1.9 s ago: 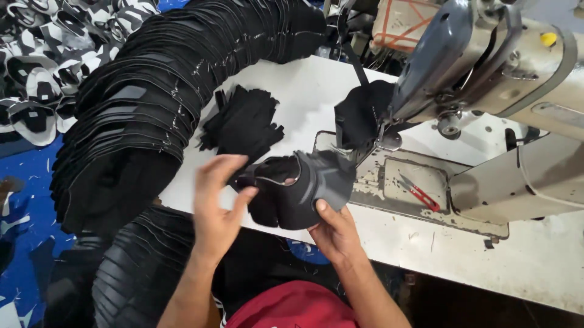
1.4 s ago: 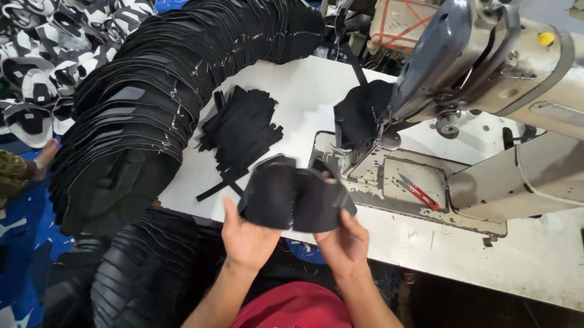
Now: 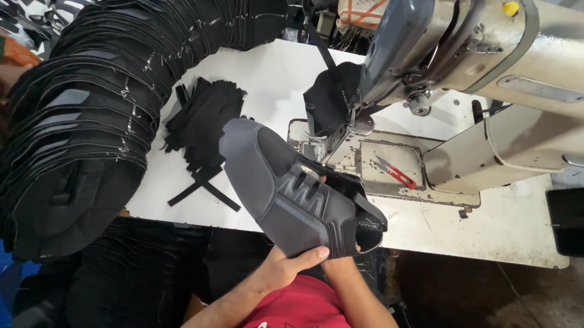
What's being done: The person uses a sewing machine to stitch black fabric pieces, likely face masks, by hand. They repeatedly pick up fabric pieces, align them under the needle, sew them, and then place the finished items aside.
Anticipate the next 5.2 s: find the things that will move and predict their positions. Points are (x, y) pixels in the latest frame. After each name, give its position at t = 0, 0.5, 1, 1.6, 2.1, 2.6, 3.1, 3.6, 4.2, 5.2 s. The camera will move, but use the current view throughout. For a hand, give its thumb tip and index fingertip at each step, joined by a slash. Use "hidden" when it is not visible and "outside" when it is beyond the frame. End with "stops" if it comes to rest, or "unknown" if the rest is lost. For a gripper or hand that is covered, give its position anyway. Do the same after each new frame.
black and grey shoe upper: (294, 196) (306, 203) (305, 197) (297, 186) stops
left hand: (322, 252)/(332, 241) (327, 268)/(333, 257) (293, 269)/(301, 225) (257, 246)/(265, 206) (261, 217)/(261, 194) (264, 213)/(264, 191) (265, 212)/(264, 188) stops
right hand: (310, 217)/(324, 184) (315, 224)/(319, 210) (365, 204)/(348, 193) (346, 229)/(356, 193) (342, 230)/(362, 198) (342, 228)/(362, 197) (340, 228)/(361, 199) (336, 232)/(358, 203) (335, 231)/(356, 202) (332, 230)/(354, 199)

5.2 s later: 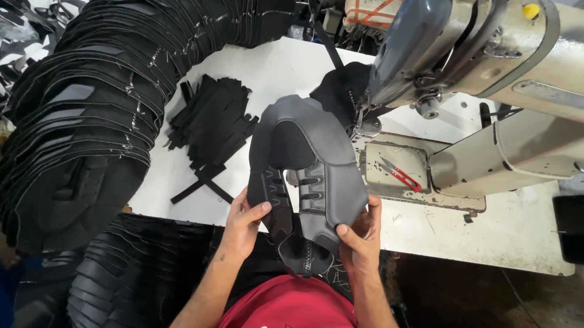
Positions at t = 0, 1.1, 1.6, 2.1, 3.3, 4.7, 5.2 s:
black and grey shoe upper: (306, 180) (301, 179) (297, 183) (303, 172) (303, 172) outside (318, 23)
left hand: (268, 205)/(269, 182) (271, 214)/(268, 188) (279, 220)/(274, 194) (278, 217)/(294, 200) (271, 216)/(290, 198) (271, 72)/(263, 58) (136, 196)/(74, 190)
right hand: (337, 227)/(359, 198) (346, 220)/(356, 189) (344, 215)/(340, 188) (359, 207)/(340, 186) (359, 217)/(345, 194) (334, 193)/(321, 203) (335, 198)/(324, 206)

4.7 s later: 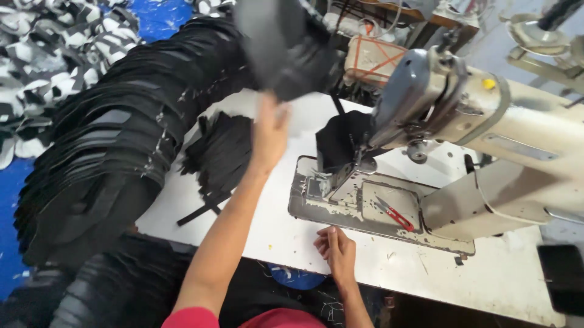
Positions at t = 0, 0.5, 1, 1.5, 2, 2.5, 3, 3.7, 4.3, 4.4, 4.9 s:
black and grey shoe upper: (287, 46) (328, 78) hidden hidden hidden hidden hidden hidden hidden hidden hidden
black shoe upper with heel strap: (343, 138) (343, 138) (343, 138) (343, 138) (343, 138) (343, 138) (343, 138) (343, 112) (346, 99) (351, 104) (340, 96)
black and grey shoe upper: (87, 217) (87, 217) (87, 217) (294, 239) (338, 205) (357, 198) (354, 184) (358, 176) stops
red thread snips: (395, 215) (395, 215) (395, 215) (395, 215) (395, 215) (395, 215) (395, 215) (405, 192) hidden hidden hidden
narrow black fabric strip: (214, 208) (214, 208) (214, 208) (214, 208) (214, 208) (214, 208) (214, 208) hidden hidden hidden (232, 191)
left hand: (286, 113)/(280, 102) (149, 211)/(98, 200) (104, 236)/(66, 233) (250, 199)/(250, 188) (353, 247)/(337, 227) (347, 179)/(343, 161) (341, 149)/(337, 145) (347, 132)/(336, 104) (346, 99)/(330, 87) (331, 100)/(315, 82) (249, 221)/(249, 220)
right hand: (333, 227)/(319, 236) (333, 232)/(322, 239) (335, 238)/(322, 246) (361, 244)/(339, 230) (370, 247)/(374, 229) (370, 184)/(376, 178) (372, 159)/(368, 161) (404, 197)/(401, 194) (387, 146)/(391, 138) (400, 150)/(409, 150) (392, 213)/(398, 205)

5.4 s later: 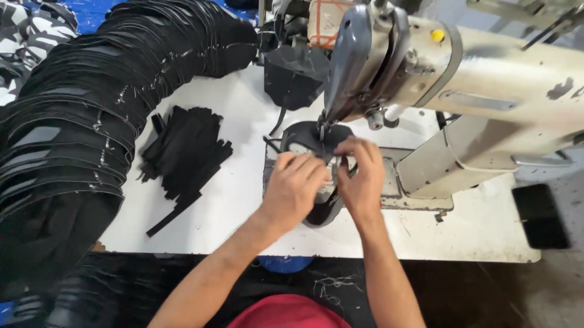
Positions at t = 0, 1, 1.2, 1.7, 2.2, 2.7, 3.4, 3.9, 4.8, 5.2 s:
black and grey shoe upper: (318, 170) (331, 177) (332, 176) (330, 177) (326, 177) (327, 176) (327, 180) (328, 181) (320, 169) (323, 165)
narrow black fabric strip: (272, 143) (331, 160) (328, 162) (323, 164) (321, 161) (324, 160) (322, 164) (321, 164) (343, 138) (344, 135)
left hand: (320, 183)/(320, 183) (327, 153)/(321, 149) (327, 148)/(311, 143) (323, 143)/(304, 138) (316, 155)/(316, 147) (314, 165)/(322, 156) (311, 157)/(320, 147) (312, 158)/(320, 148) (305, 152)/(290, 153) (273, 179)/(270, 173)
right hand: (343, 166)/(344, 149) (343, 160)/(338, 155) (341, 158)/(338, 155) (336, 160)/(334, 155) (337, 156)/(335, 149) (334, 156)/(336, 148) (463, 157)/(483, 134) (472, 175)/(505, 160) (486, 163)/(524, 143) (478, 169)/(515, 146)

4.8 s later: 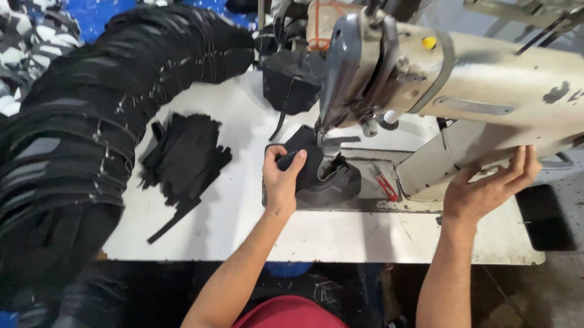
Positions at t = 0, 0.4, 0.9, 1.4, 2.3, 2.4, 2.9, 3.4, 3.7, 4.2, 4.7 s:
black and grey shoe upper: (318, 171) (320, 168) (319, 167) (321, 166) (322, 160) (319, 163) (312, 159) (312, 142) (314, 124) stops
black and grey shoe upper: (57, 248) (57, 248) (57, 248) (57, 248) (57, 248) (57, 248) (57, 248) (57, 248) (57, 248) (54, 265) (275, 248)
left hand: (302, 155)/(287, 155) (270, 181)/(267, 175) (279, 171)/(273, 148) (287, 170)/(288, 167) (303, 191)/(320, 163) (302, 192)/(318, 163) (294, 185)/(311, 155) (297, 164)/(303, 145) (264, 181)/(258, 161) outside (256, 209)/(252, 204)
right hand: (484, 168)/(522, 149) (476, 174)/(513, 152) (473, 176)/(511, 155) (462, 164)/(519, 148) (335, 210)/(347, 184) (329, 204)/(337, 174) (336, 189)/(325, 159) (338, 168)/(332, 147) (347, 191)/(343, 169) (320, 237)/(313, 228) (335, 255)/(330, 235)

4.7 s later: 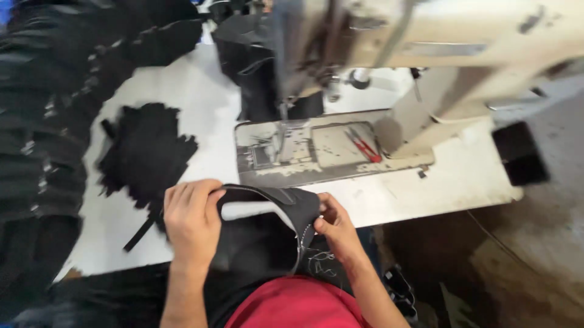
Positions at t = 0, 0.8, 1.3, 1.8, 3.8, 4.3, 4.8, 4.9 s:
black and grey shoe upper: (255, 228) (277, 200) (292, 167) (289, 155) (279, 165) stops
left hand: (222, 192)/(217, 188) (291, 225)/(282, 207) (285, 154)/(274, 125) (269, 121)/(261, 112) unknown
right hand: (315, 223)/(309, 205) (324, 215)/(344, 177) (307, 149)/(314, 131) (303, 123)/(312, 114) (498, 82)/(482, 67) (475, 72)/(476, 54) (487, 90)/(501, 79) (483, 103)/(494, 93)

